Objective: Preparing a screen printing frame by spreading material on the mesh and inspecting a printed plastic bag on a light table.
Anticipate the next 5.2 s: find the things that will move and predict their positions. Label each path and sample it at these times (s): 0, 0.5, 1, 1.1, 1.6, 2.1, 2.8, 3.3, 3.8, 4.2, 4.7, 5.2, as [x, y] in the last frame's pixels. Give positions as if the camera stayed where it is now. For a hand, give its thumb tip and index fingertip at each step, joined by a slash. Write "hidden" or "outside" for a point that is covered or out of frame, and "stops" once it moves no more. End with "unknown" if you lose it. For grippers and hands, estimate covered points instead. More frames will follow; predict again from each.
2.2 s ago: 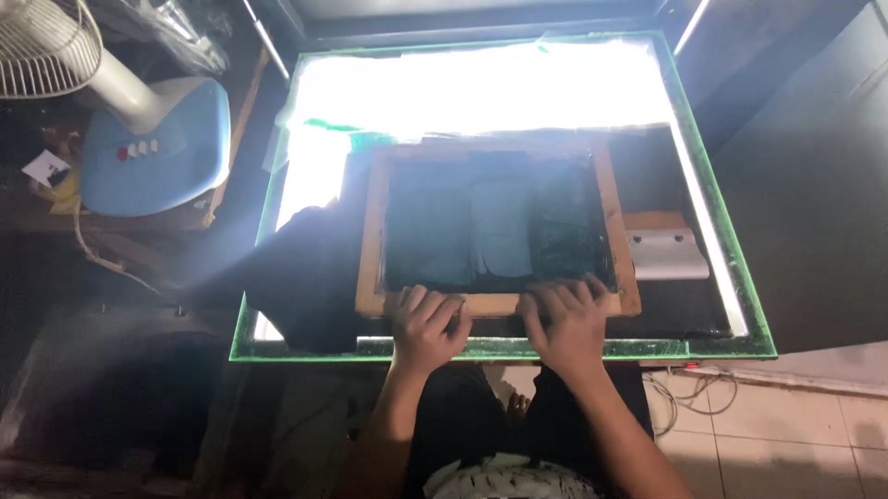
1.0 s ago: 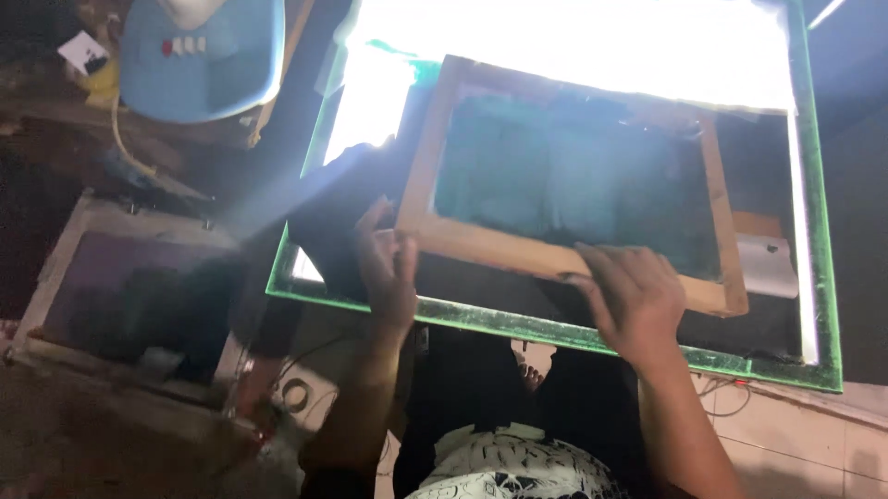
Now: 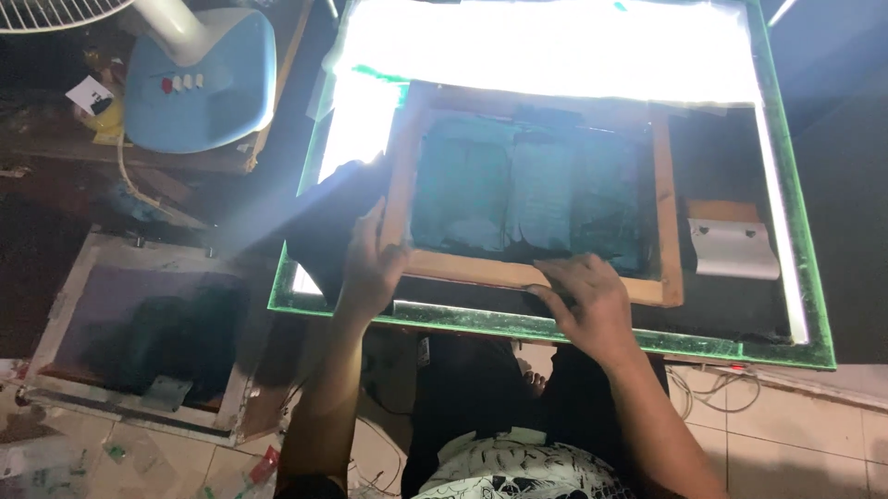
wooden screen printing frame: [534, 194] [539, 199] [542, 193] [541, 194] [543, 193] [546, 201] [539, 193] [550, 198] [554, 203] [543, 183] [533, 172] [555, 157]
metal-handled squeegee with orange blade: [730, 241] [730, 241] [730, 241] [730, 241] [730, 241] [720, 234] [721, 199] [652, 202] [725, 216] [730, 220] stops
left hand: [404, 251]/[385, 203] [414, 247]/[407, 208] [439, 239]/[437, 223] [435, 231]/[436, 211] [433, 238]/[432, 265] [437, 241]/[431, 259] [474, 246]/[466, 225] [462, 251]/[460, 217] [435, 245]/[432, 182] [408, 216]/[412, 142] [397, 149]/[394, 114] [429, 100]/[409, 94]
right hand: [529, 287]/[533, 267] [530, 278]/[533, 276] [597, 263]/[594, 252] [601, 261]/[593, 257] [630, 265]/[631, 261] [702, 267]/[703, 228] [745, 235]/[716, 183] [654, 212]/[644, 181] [730, 266]/[721, 201] [728, 256]/[732, 207] [559, 295]/[562, 267] [578, 282]/[587, 247]

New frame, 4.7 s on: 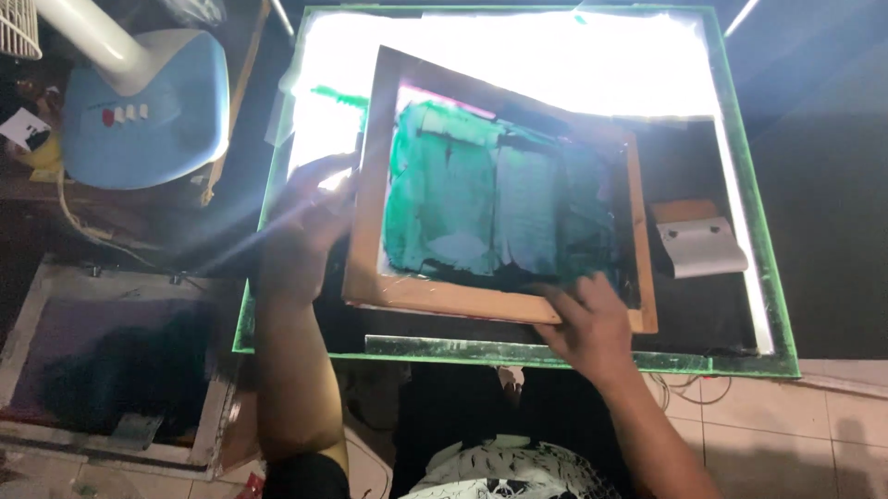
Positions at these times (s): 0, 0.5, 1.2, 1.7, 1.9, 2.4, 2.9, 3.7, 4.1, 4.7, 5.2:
wooden screen printing frame: [502, 198] [525, 179] [517, 181] [524, 182] [525, 180] [532, 172] [545, 162] [561, 162] [553, 168] [500, 184] [512, 196]
clear plastic bag: hidden hidden [362, 125] [335, 48] [287, 31] [364, 201] [389, 180] [393, 210] [402, 226] hidden hidden
left hand: [358, 193]/[352, 156] [395, 119]/[374, 112] [394, 111]/[395, 126] [307, 95]/[298, 94] [294, 45]/[208, 60] [411, 169]/[416, 178] [446, 223]/[436, 203] [459, 244]/[433, 215] [486, 239]/[462, 217] [442, 273]/[424, 263] [448, 287]/[430, 282]
right hand: [536, 319]/[536, 292] [553, 309]/[560, 275] [553, 308]/[558, 276] [558, 308]/[564, 277] [556, 307]/[566, 274] [566, 302]/[577, 269] [578, 301]/[594, 268] [595, 292]/[610, 270] [589, 298]/[603, 289] [549, 304]/[550, 287] [547, 300]/[539, 285]

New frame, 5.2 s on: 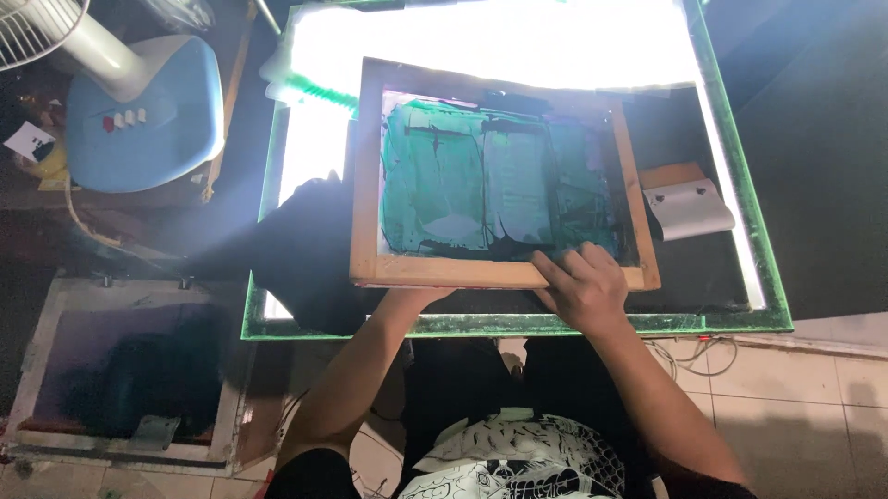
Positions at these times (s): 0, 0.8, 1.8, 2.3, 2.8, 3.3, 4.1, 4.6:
wooden screen printing frame: [499, 177] [500, 184] [494, 197] stops
left hand: [445, 271]/[427, 268] [494, 301]/[467, 305] [377, 192]/[359, 151] [388, 215]/[360, 156] [377, 215]/[351, 149] [378, 214]/[357, 153] [374, 195]/[351, 158] [362, 187]/[346, 160]
right hand: [539, 274]/[529, 259] [539, 280]/[537, 265] [512, 296]/[515, 270] [512, 299]/[521, 265] [523, 300]/[539, 278] stops

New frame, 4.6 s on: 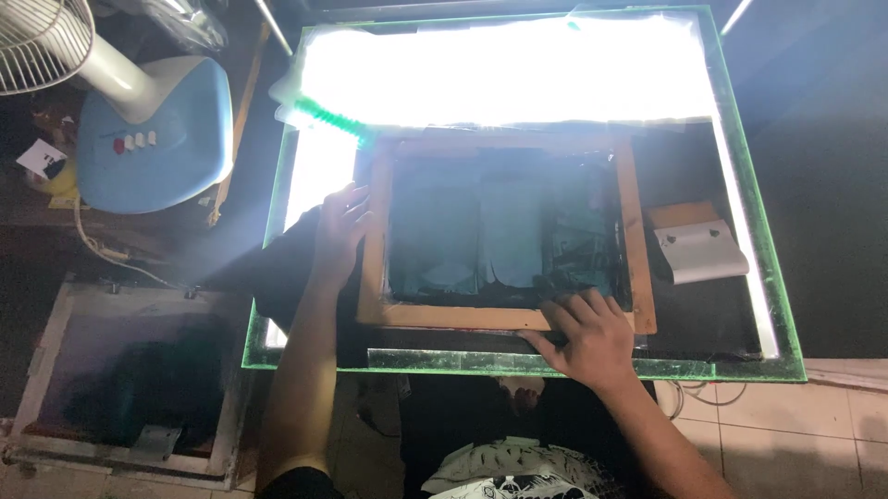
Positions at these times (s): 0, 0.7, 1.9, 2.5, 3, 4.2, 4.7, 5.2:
wooden screen printing frame: [505, 231] [497, 229] [493, 227] [487, 228] [492, 232] [511, 234] stops
metal-handled squeegee with orange blade: [697, 244] [697, 244] [697, 244] [697, 244] [697, 244] [697, 244] [684, 238] [692, 185]
left hand: [368, 212]/[352, 183] [379, 222]/[357, 183] [378, 229]/[352, 188] [372, 238]/[364, 181] [376, 241]/[381, 191] [402, 234]/[405, 210] [515, 357]/[511, 279] [515, 343]/[507, 280]
right hand: [525, 329]/[545, 310] [538, 334]/[539, 307] [519, 331]/[536, 306] [517, 331]/[521, 300] [487, 331]/[493, 306] [636, 310]/[646, 289] [673, 277]/[673, 234] [709, 194]/[708, 185]

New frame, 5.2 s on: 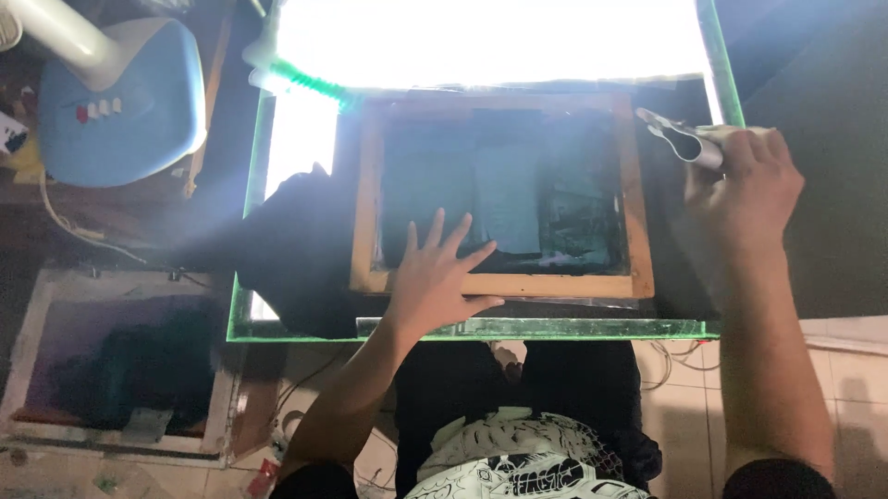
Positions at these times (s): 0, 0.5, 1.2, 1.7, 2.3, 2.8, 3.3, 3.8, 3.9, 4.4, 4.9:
metal-handled squeegee with orange blade: [683, 140] [508, 179] [511, 166] [526, 218] [512, 133] [507, 181] [513, 194] [499, 182] [497, 186] [491, 214] [498, 190]
left hand: [504, 305]/[495, 243] [498, 300]/[481, 252] [495, 284]/[472, 235] [499, 284]/[457, 227] [500, 284]/[458, 222] [502, 283]/[456, 221] [497, 281]/[445, 222] [420, 225]/[415, 203] [419, 222]/[417, 201] [424, 229]/[413, 206] [427, 229]/[422, 200]
right hand: [700, 147]/[699, 137] [515, 192]/[514, 181] [513, 180]/[509, 162] [534, 235]/[521, 207] [520, 144]/[520, 140] [532, 192]/[515, 181] [531, 203]/[512, 192] [508, 199]/[496, 187] [512, 197]/[497, 192] [505, 232]/[486, 211] [513, 198]/[500, 181]

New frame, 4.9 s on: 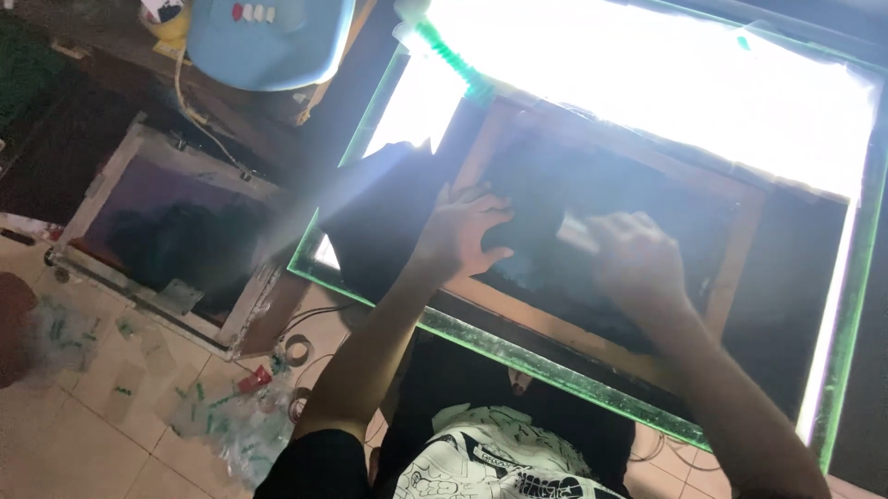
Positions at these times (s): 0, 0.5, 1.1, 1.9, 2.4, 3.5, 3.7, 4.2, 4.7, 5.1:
metal-handled squeegee with orange blade: [587, 234] [596, 226] [587, 238] [581, 256] [573, 257] [610, 229] [617, 216] [606, 266] [583, 279] [608, 244]
right hand: [600, 250]/[594, 229] [600, 245]/[594, 212] [597, 261]/[593, 223] [604, 276]/[591, 252] [596, 274]/[580, 252] [607, 251]/[617, 218] [604, 238]/[617, 206] [626, 299]/[616, 261] [599, 303]/[593, 278] [618, 273]/[610, 233]

